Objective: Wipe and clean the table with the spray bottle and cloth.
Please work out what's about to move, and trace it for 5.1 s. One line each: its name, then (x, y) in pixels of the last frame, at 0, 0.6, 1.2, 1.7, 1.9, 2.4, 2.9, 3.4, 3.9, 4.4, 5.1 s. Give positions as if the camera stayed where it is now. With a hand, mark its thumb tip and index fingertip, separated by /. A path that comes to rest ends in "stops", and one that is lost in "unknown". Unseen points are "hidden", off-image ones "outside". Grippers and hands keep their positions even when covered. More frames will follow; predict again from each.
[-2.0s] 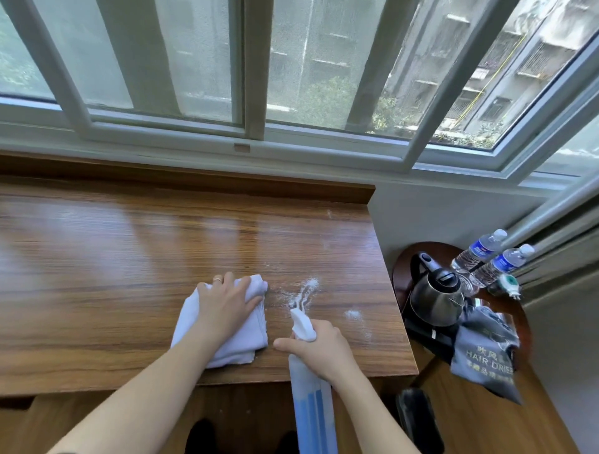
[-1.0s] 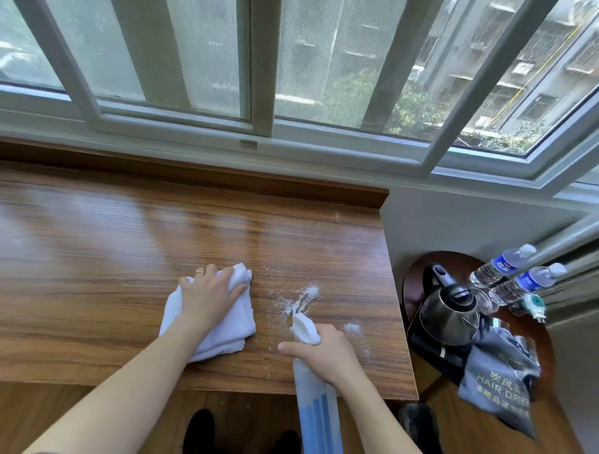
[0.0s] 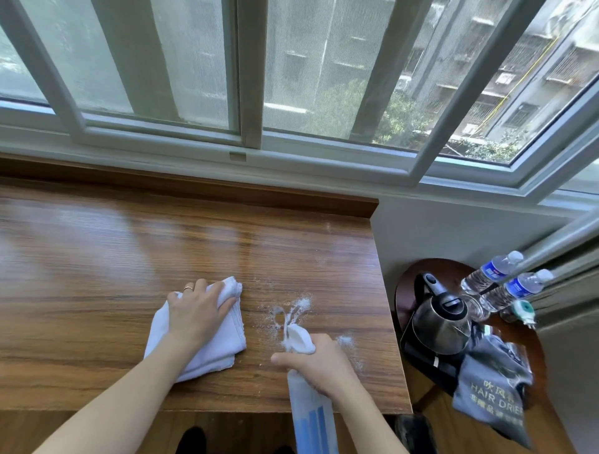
white folded cloth: (198, 330) (232, 267) (240, 287) (241, 359) (248, 339) (252, 336) (247, 399) (252, 352) (242, 416) (247, 345) (250, 399)
spray bottle with blue liquid: (310, 401) (302, 341) (303, 342) (310, 356) (313, 359) (324, 366) (325, 383) (328, 393) (329, 397) (334, 390) (333, 386)
left hand: (232, 299)/(215, 296) (263, 242)/(251, 237) (273, 270)/(257, 266) (281, 339)/(268, 327) (283, 317)/(267, 310) (290, 316)/(271, 309) (292, 377)/(274, 359) (288, 330)/(268, 323) (293, 400)/(275, 382) (284, 320)/(264, 312) (295, 378)/(274, 364)
right hand: (270, 355)/(305, 359) (270, 301)/(294, 311) (277, 299)/(296, 309) (284, 307)/(302, 319) (286, 314)/(305, 325) (297, 316)/(312, 325) (291, 329)/(312, 336) (295, 332)/(313, 340) (294, 337)/(318, 347) (302, 330)/(319, 340) (300, 329)/(321, 339)

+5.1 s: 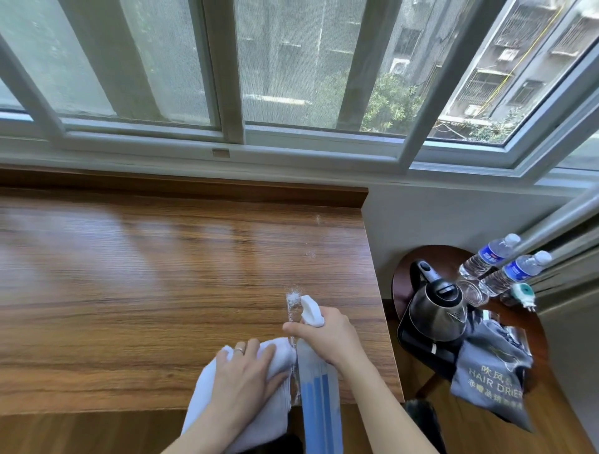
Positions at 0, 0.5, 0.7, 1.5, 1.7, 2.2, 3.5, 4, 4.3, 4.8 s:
white folded cloth: (240, 394) (238, 293) (239, 291) (260, 269) (278, 266) (274, 298) (270, 400) (272, 338) (276, 358) (265, 411)
spray bottle with blue liquid: (318, 379) (319, 359) (321, 352) (321, 343) (324, 339) (327, 361) (337, 406) (338, 396) (341, 390) (336, 378)
left hand: (284, 372)/(264, 359) (269, 272)/(255, 259) (273, 267)/(261, 254) (286, 252)/(273, 241) (304, 247)/(292, 237) (304, 293)/(288, 275) (307, 383)/(290, 363) (298, 320)/(281, 309) (307, 340)/(290, 327) (304, 404)/(293, 374)
right hand: (284, 324)/(307, 333) (286, 308)/(311, 319) (292, 304)/(316, 316) (296, 296)/(319, 311) (297, 292)/(319, 307) (301, 300)/(313, 312) (305, 339)/(324, 353) (308, 331)/(326, 345) (312, 325)/(327, 339) (304, 315)/(325, 328)

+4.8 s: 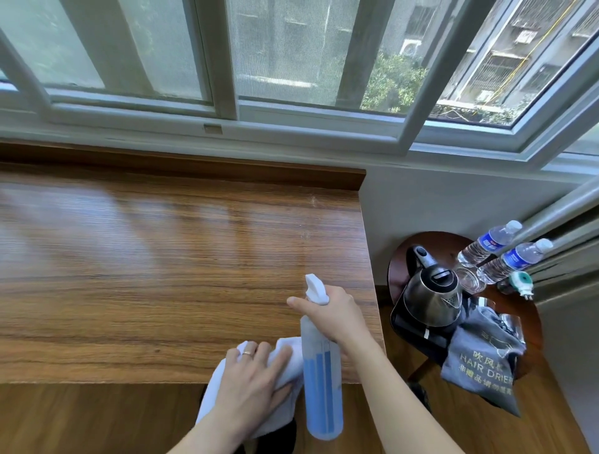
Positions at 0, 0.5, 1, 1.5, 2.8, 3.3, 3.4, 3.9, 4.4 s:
white folded cloth: (251, 388) (251, 345) (243, 391) (233, 328) (231, 226) (254, 219) (256, 230) (258, 235) (261, 224)
spray bottle with blue liquid: (321, 358) (319, 357) (317, 363) (319, 346) (286, 261) (291, 247) (291, 248) (302, 248) (307, 252)
left hand: (290, 382)/(280, 354) (287, 329)/(271, 312) (284, 410)/(274, 366) (264, 311)/(243, 298) (250, 214)/(242, 205) (275, 211)/(268, 204) (279, 225)/(273, 214) (284, 224)/(275, 217) (284, 212)/(273, 208)
right hand: (291, 295)/(313, 308) (289, 295)/(309, 309) (287, 300)/(309, 313) (286, 284)/(306, 298) (268, 218)/(287, 230) (275, 206)/(292, 217) (276, 206)/(291, 218) (286, 207)/(299, 221) (293, 209)/(311, 222)

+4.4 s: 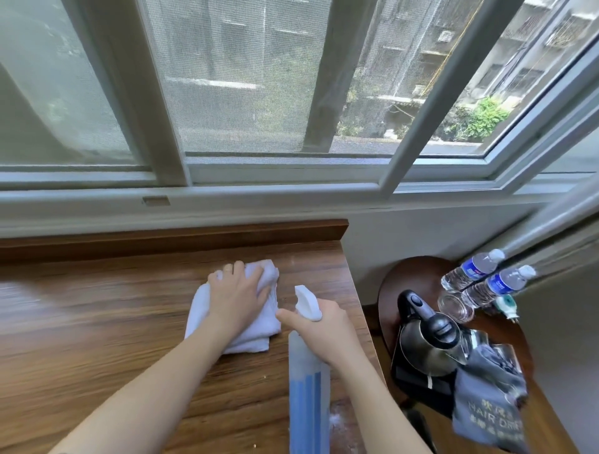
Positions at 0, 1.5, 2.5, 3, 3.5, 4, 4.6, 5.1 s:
white folded cloth: (235, 308) (233, 362) (253, 390) (255, 360) (256, 347) (261, 375) (256, 319) (258, 294)
spray bottle with blue liquid: (309, 374) (316, 366) (355, 368) (361, 364) (377, 372) (376, 360) (376, 347) (381, 338)
left hand: (261, 288)/(247, 283) (268, 338)/(253, 326) (283, 359)/(267, 353) (286, 328)/(266, 323) (285, 319)/(264, 315) (293, 341)/(272, 335) (285, 300)/(259, 286) (286, 279)/(262, 263)
right hand: (280, 311)/(306, 327) (284, 303)/(303, 316) (312, 311)/(336, 321) (319, 307)/(340, 315) (330, 316)/(358, 319) (331, 308)/(355, 312) (333, 298)/(360, 303) (339, 290)/(362, 295)

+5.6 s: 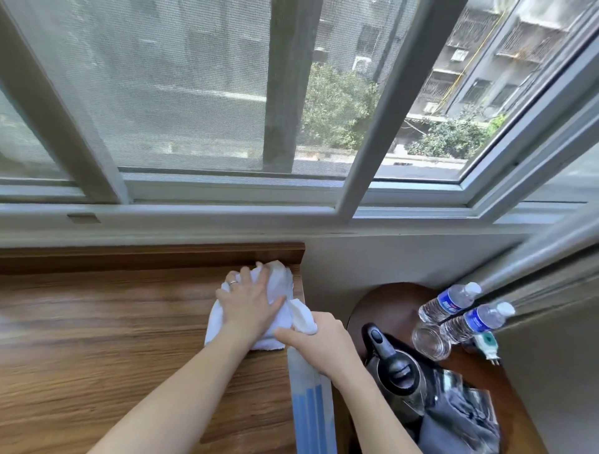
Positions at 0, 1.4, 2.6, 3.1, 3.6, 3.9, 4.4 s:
white folded cloth: (250, 307) (285, 310) (276, 325) (209, 322) (264, 331) (278, 345) (208, 349)
spray bottle with blue liquid: (310, 385) (340, 385) (324, 395) (330, 420) (346, 424) (344, 428) outside
left hand: (283, 292)/(261, 263) (311, 295)/(301, 274) (297, 320)/(294, 294) (232, 314)/(219, 291) (293, 320)/(275, 292) (307, 338)/(293, 312) (234, 335)/(215, 313)
right hand: (276, 329)/(302, 341) (304, 328)/(334, 345) (292, 335)/(314, 350) (292, 357)/(316, 366) (310, 363)/(330, 370) (305, 367)/(324, 376) (317, 397)/(338, 395)

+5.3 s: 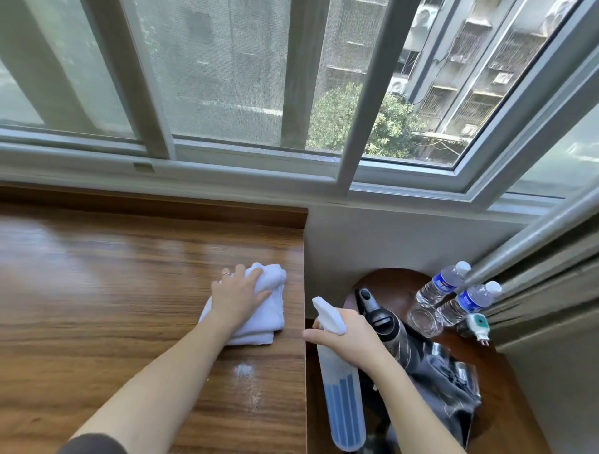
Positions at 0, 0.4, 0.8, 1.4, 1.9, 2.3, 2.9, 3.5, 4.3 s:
white folded cloth: (245, 305) (200, 299) (203, 304) (203, 333) (201, 345) (247, 359) (211, 342) (261, 365) (205, 353)
spray bottle with blue liquid: (339, 374) (337, 408) (316, 423) outside outside (334, 444) (346, 437) (353, 432) (357, 430)
left hand: (267, 302)/(254, 285) (222, 282)/(210, 267) (229, 297)/(215, 274) (229, 326)/(215, 297) (227, 338)/(212, 308) (273, 350)/(255, 320) (231, 328)/(217, 303) (284, 350)/(269, 323) (226, 335)/(210, 309)
right hand: (303, 332)/(324, 336) (293, 369)/(312, 367) (272, 383)/(292, 382) (282, 434)/(310, 420) (285, 430)/(305, 421) (286, 412)/(308, 405) (300, 405)/(316, 400) (308, 402)/(325, 397) (314, 400)/(329, 395)

